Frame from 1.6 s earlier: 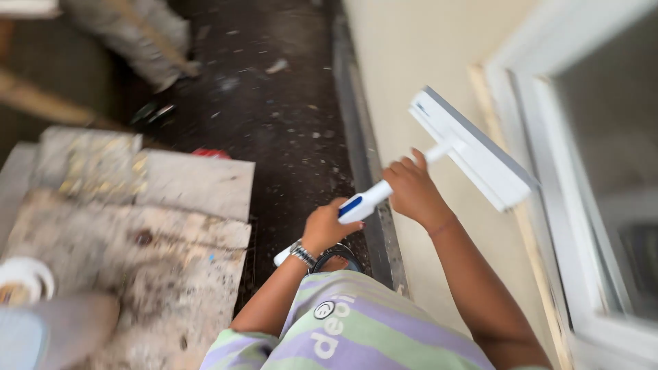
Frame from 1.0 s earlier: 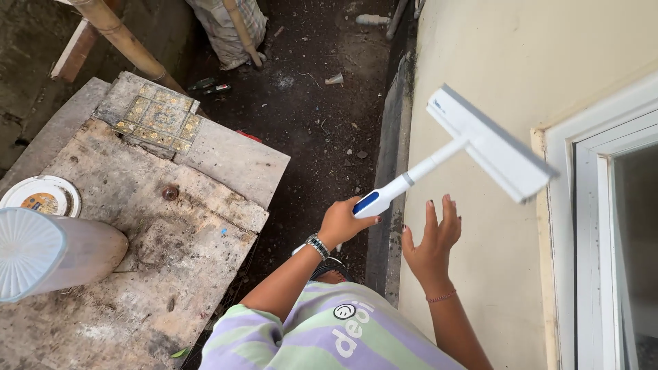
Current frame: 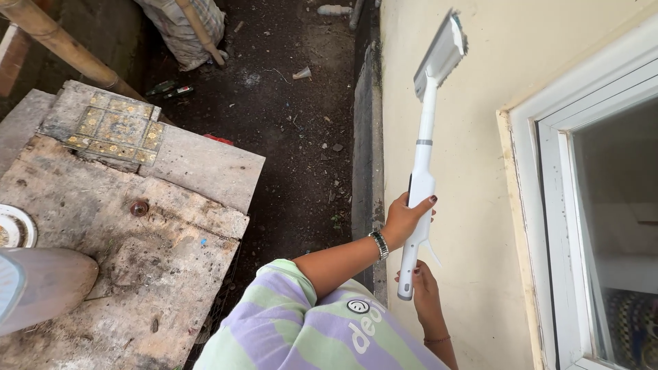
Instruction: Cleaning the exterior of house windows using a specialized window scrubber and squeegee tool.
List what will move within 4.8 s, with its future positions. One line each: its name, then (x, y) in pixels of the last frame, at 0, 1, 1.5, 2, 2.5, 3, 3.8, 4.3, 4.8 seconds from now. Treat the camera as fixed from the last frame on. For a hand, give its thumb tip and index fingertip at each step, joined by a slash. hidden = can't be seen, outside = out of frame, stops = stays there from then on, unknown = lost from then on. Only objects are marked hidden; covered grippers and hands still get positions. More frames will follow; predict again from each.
white window squeegee with blue inset: (424, 154) (444, 189) (518, 202) (551, 208) (554, 235) (546, 290) outside outside (512, 329)
left hand: (435, 200)/(427, 200) (442, 213)/(438, 204) (511, 222)/(518, 199) (547, 232)/(556, 202) (547, 264)/(555, 235) (542, 328)/(555, 289) outside outside outside/(531, 352)
right hand: (417, 267)/(406, 264) (419, 284)/(423, 273) (450, 291)/(451, 282) (473, 298)/(475, 288) (478, 327)/(481, 321) outside outside outside outside

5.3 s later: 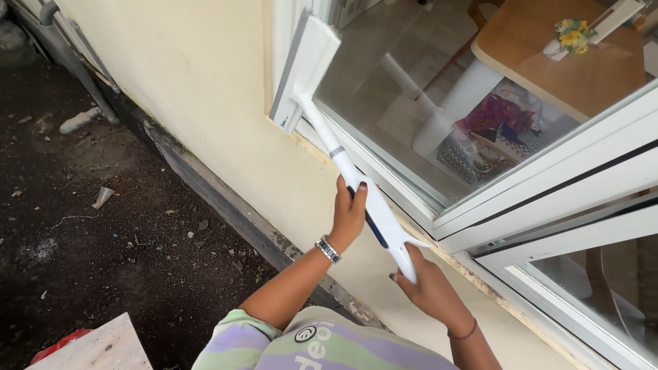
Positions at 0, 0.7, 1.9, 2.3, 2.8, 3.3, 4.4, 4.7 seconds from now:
white window squeegee with blue inset: (344, 164) (374, 26) (368, 108) outside outside outside outside (350, 127)
left hand: (363, 187)/(355, 173) (357, 191)/(345, 170) (341, 204)/(329, 185) (350, 206)/(338, 188) (348, 208)/(340, 189) (354, 210)/(348, 195) (362, 220)/(356, 201) (355, 219)/(349, 203)
right hand: (393, 276)/(399, 243) (399, 173)/(411, 144) (405, 214)/(413, 190) (478, 82)/(489, 51) (430, 142)/(441, 120) (477, 105)/(506, 71) (461, 132)/(470, 108) (401, 208)/(411, 189)

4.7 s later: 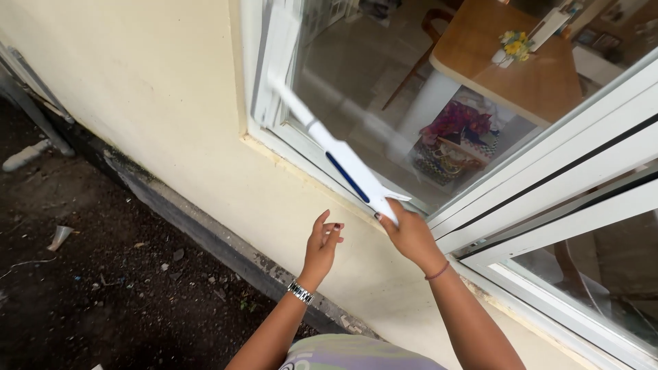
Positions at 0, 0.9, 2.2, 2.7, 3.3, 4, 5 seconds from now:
white window squeegee with blue inset: (322, 137) (315, 142) (449, 26) (428, 25) (327, 124) (322, 176) (542, 265)
left hand: (337, 229)/(329, 213) (330, 233)/(325, 217) (336, 233)/(329, 217) (333, 231)/(327, 217) (328, 230)/(320, 215) (333, 223)/(318, 200) (459, 258)/(453, 208)
right hand: (381, 214)/(389, 193) (374, 217)/(383, 198) (444, 79)/(463, 54) (435, 106)/(453, 81) (378, 205)/(391, 186) (382, 258)/(390, 237) (485, 331)/(475, 316)

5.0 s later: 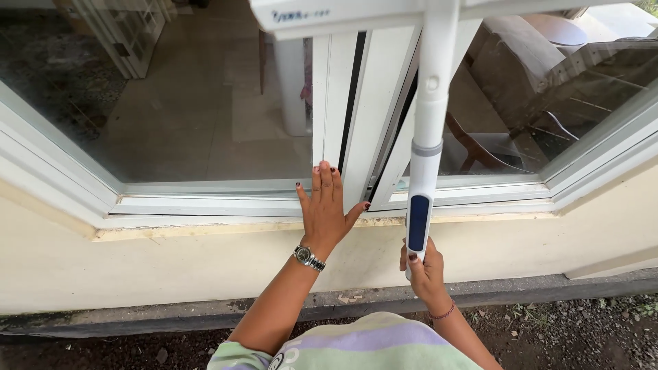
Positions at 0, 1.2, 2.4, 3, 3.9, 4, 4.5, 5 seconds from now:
white window squeegee with blue inset: (425, 164) (409, 132) (400, 139) (402, 248) (409, 237) (407, 236) (426, 229) (460, 225)
left hand: (365, 204)/(331, 168) (340, 246)/(307, 213) (340, 256)/(310, 221) (332, 254)/(304, 225) (345, 248)/(319, 217) (345, 247)/(318, 216) stops
right hand: (414, 252)/(406, 242) (403, 229)/(401, 221) (401, 224)/(395, 217) (428, 298)/(436, 295) (448, 286)/(461, 287) (445, 287)/(460, 281) (465, 280)/(484, 275) (491, 272)/(515, 274)

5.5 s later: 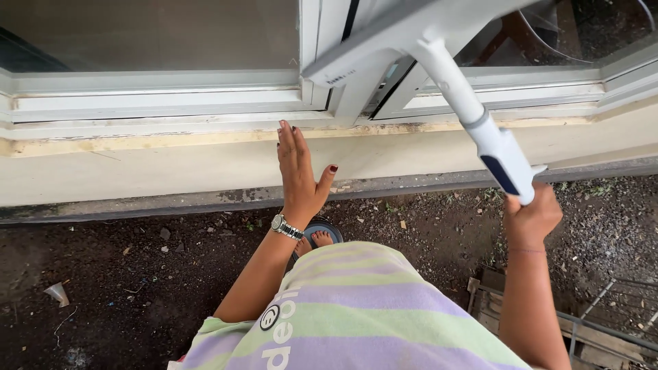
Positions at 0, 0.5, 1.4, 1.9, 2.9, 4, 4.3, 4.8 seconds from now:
white window squeegee with blue inset: (481, 128) (487, 121) (481, 74) (468, 116) (439, 113) (430, 126) (425, 118) (409, 112)
left hand: (335, 166)/(296, 128) (333, 166)/(294, 127) (339, 174)/(302, 134) (339, 173)/(306, 133) (343, 167)/(307, 127) (348, 173)/(315, 130) (343, 174)/(308, 136) (342, 177)/(306, 141)
right hand: (504, 192)/(528, 189) (499, 185)/(519, 183) (456, 154)/(465, 156) (494, 177)/(518, 175) (556, 159)/(604, 146) (524, 175)/(561, 171) (521, 173)/(553, 157) (496, 163)/(529, 155)

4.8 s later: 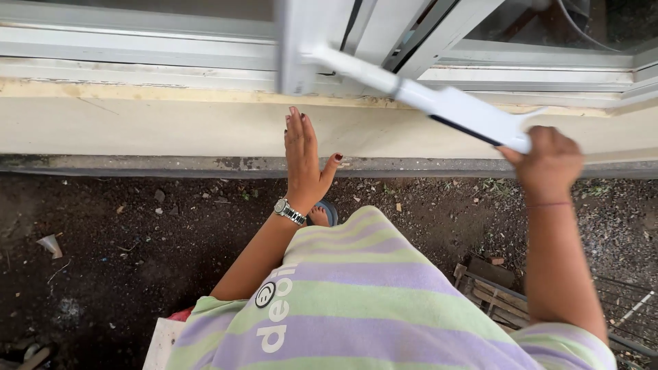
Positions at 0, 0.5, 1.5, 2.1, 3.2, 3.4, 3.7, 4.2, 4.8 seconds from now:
white window squeegee with blue inset: (413, 95) (397, 93) (331, 85) (156, 74) (154, 103) (181, 116) (164, 171) (99, 167) outside
left hand: (340, 155)/(305, 115) (329, 155)/(292, 116) (310, 154)/(264, 123) (274, 158)/(223, 135) (225, 179)/(172, 166) (188, 176)/(144, 164) (177, 173)/(164, 156) (123, 179)/(88, 163) (87, 88)/outside
right hand: (498, 153)/(532, 146) (488, 151)/(521, 141) (409, 140)/(432, 122) (281, 124)/(296, 102) (266, 159)/(273, 134) (286, 168)/(289, 151) (285, 205)/(277, 186) (261, 171)/(250, 154) (224, 112)/(195, 76)

